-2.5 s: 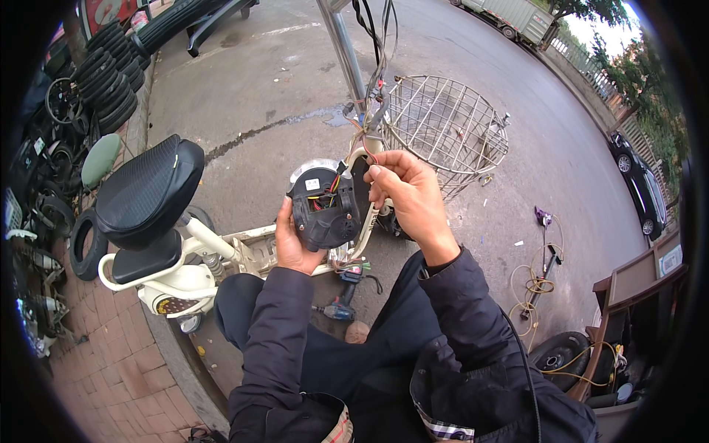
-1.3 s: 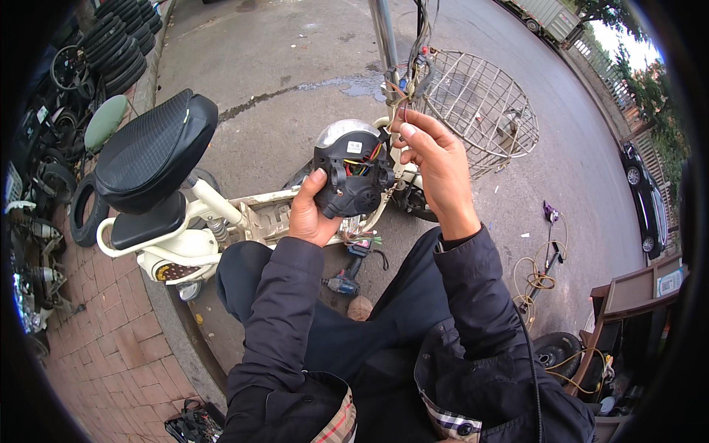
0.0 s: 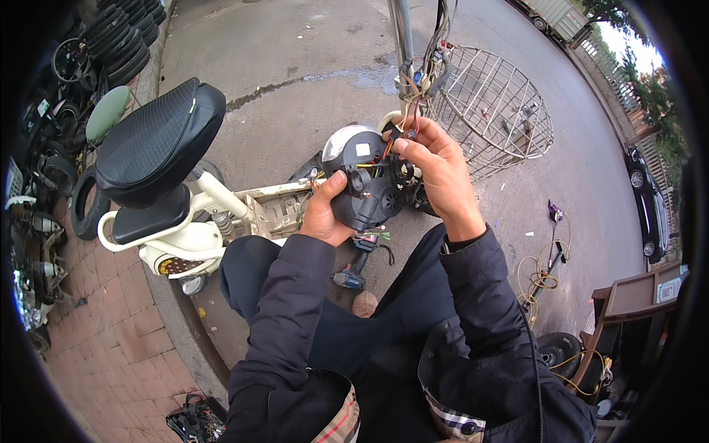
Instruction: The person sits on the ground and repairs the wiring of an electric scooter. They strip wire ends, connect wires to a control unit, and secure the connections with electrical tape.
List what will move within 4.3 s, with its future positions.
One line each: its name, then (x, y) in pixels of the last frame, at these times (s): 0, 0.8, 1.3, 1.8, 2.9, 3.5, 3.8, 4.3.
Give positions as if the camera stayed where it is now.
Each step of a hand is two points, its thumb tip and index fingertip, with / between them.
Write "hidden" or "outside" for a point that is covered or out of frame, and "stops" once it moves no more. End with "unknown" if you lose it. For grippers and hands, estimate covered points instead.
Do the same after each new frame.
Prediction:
black headlight unit: (363, 179) (458, 171) (450, 187) (432, 180) (429, 171) (434, 170) stops
handlebar wire bundle with connectors: (417, 89) (479, 82) (465, 101) (445, 99) (448, 96) (458, 93) (462, 95) (473, 88)
left hand: (339, 170)/(365, 158) (345, 191)/(357, 176) (446, 75)/(450, 89) (424, 84)/(427, 79) (441, 52)/(441, 48) outside outside outside
right hand: (400, 140)/(396, 122) (496, 103)/(490, 112) (483, 120)/(472, 122) (462, 125)/(453, 119) (453, 127)/(447, 119) (461, 125)/(454, 117) (463, 126)/(456, 118) (467, 127)/(461, 119)

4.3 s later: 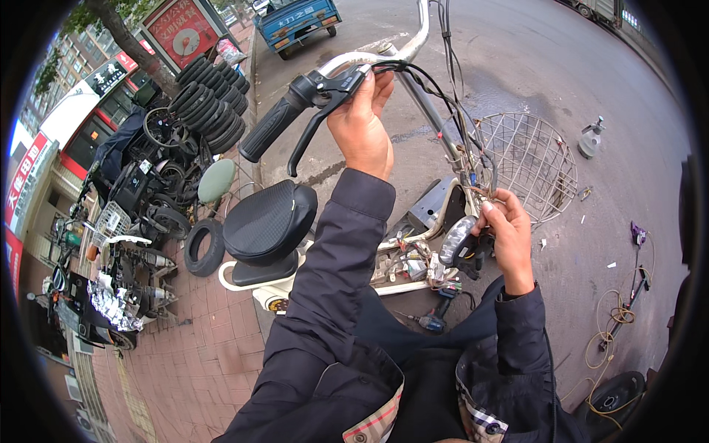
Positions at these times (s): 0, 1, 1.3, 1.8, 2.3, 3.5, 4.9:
black headlight unit: (465, 246) (464, 247) (463, 248) (463, 247) (464, 246) (464, 232) (470, 231)
handlebar wire bundle with connectors: (475, 179) (485, 180) (485, 181) (486, 179) (484, 176) (468, 177) (470, 164)
left hand: (366, 75)/(367, 65) (394, 71)/(400, 67) (417, 87)/(423, 82) (458, 124)/(454, 120) (462, 135)/(462, 130) (447, 168)/(457, 158) (470, 172)/(466, 165)
right hand: (488, 203)/(487, 194) (497, 202)/(495, 193) (500, 202)/(497, 194) (500, 201)/(497, 193) (500, 200)/(498, 192) (472, 197)/(476, 181) (275, 91)/(326, 81)

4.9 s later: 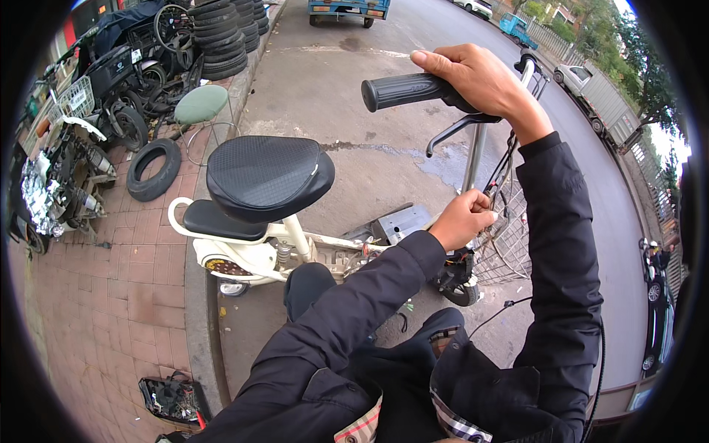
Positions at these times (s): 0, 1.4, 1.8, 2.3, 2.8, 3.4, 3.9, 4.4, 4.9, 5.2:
handlebar wire bundle with connectors: (494, 210) (490, 213) (480, 220) (480, 221) (479, 218) (489, 212) (482, 222) (478, 220) (482, 216) (472, 216)
left hand: (494, 217)/(489, 210) (490, 213)/(489, 208) (474, 205)/(481, 203) (471, 205)/(480, 201) (473, 205)/(480, 201) (485, 218)/(486, 213) (480, 228)/(482, 216) (475, 225)/(478, 213) (478, 223)/(478, 214) (478, 220)/(478, 208)
right hand: (414, 56)/(443, 80) (410, 53)/(431, 72) (405, 44)/(417, 57) (407, 47)/(432, 70) (414, 50)/(436, 73) (428, 32)/(433, 58) (478, 61)/(471, 67) (480, 86)/(469, 84) (461, 82)/(460, 104) (453, 77)/(456, 105)

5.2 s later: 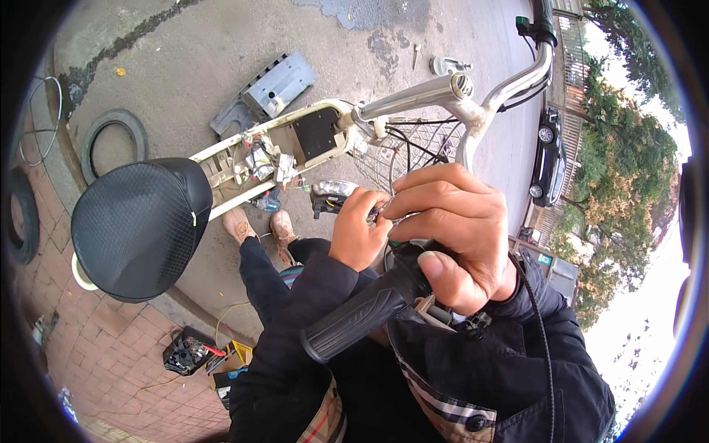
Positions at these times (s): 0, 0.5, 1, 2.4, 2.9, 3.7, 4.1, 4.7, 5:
black headlight unit: (332, 199) (332, 199) (332, 199) (341, 170) (342, 170) (340, 172) (337, 161) (344, 168) (342, 173)
handlebar wire bundle with connectors: (380, 210) (383, 210) (387, 209) (394, 193) (398, 189) (396, 189) (396, 184) (403, 186) (402, 184)
left hand: (386, 216)/(387, 200) (391, 212)/(388, 199) (377, 204)/(384, 191) (399, 198)/(400, 190) (388, 198)/(397, 181) (394, 194)/(390, 188) (391, 194)/(389, 185) (398, 204)/(408, 186) (391, 192)/(406, 178)
right hand: (427, 262)/(408, 231) (505, 242)/(477, 173) (513, 272)/(531, 246) (398, 199)/(408, 173) (408, 198)/(413, 175) (400, 199)/(408, 172) (397, 189)/(408, 165) (399, 185)/(404, 165) (402, 193)/(405, 172)

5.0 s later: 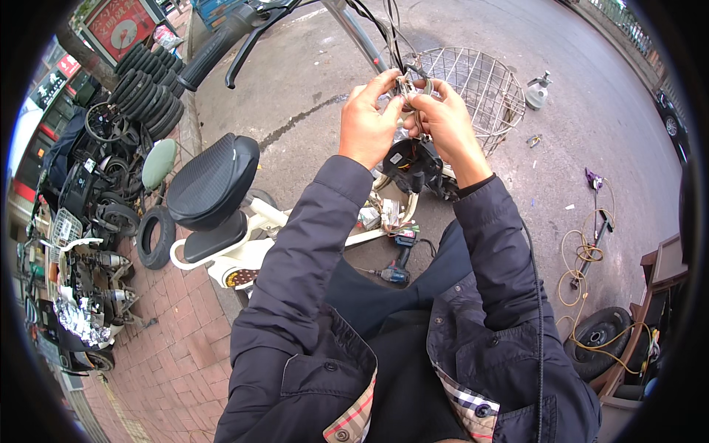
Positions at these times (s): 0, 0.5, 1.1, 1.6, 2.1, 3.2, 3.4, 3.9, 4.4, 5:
black headlight unit: (412, 164) (414, 165) (414, 167) (417, 162) (422, 164) (413, 161) (413, 166) (406, 157) (411, 162) (396, 157)
handlebar wire bundle with connectors: (408, 90) (408, 95) (407, 98) (411, 95) (421, 102) (411, 101) (409, 99) (411, 101) (413, 102) (392, 104)
left hand: (398, 101)/(395, 75) (400, 103)/(383, 80) (396, 103)/(373, 75) (401, 101)/(377, 75) (411, 98)/(410, 90) (401, 101)/(399, 94) (390, 101)/(389, 96) (393, 106)/(392, 101) (388, 102)/(396, 97) (357, 123)/(360, 111)
right hand: (413, 96)/(415, 87) (418, 104)/(417, 93) (414, 109)/(425, 91) (423, 99)/(423, 94) (433, 100)/(431, 96) (415, 123)/(414, 112) (414, 125)/(410, 114) (418, 128)/(413, 108) (420, 130)/(416, 105) (438, 149)/(437, 125)

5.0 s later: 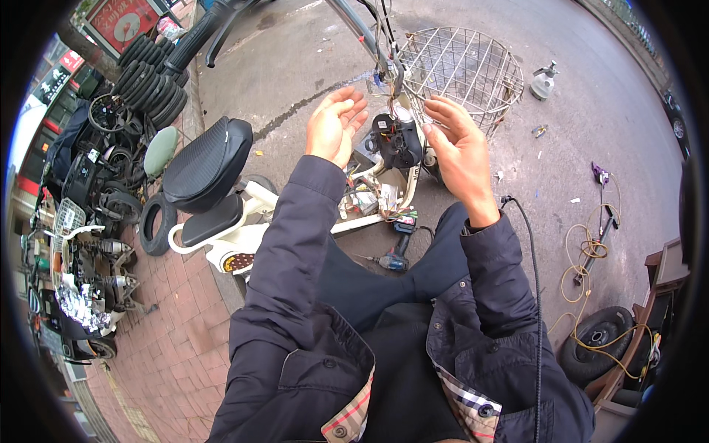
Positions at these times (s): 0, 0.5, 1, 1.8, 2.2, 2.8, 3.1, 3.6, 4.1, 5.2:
silver control unit with wires: (389, 202) (389, 202) (389, 202) (389, 202) (389, 202) (389, 202) (389, 202) (390, 198) (369, 203) (357, 199)
left hand: (348, 103)/(352, 91) (325, 173)/(327, 163) (314, 194)/(317, 185) (46, 268)/(44, 207) (87, 312)/(84, 270) (316, 181)/(318, 179) (320, 188)/(314, 198) (331, 206)/(320, 221) (355, 205)/(363, 206) (313, 226)/(324, 224)
right hand: (429, 127)/(428, 102) (623, 282)/(669, 235) unknown

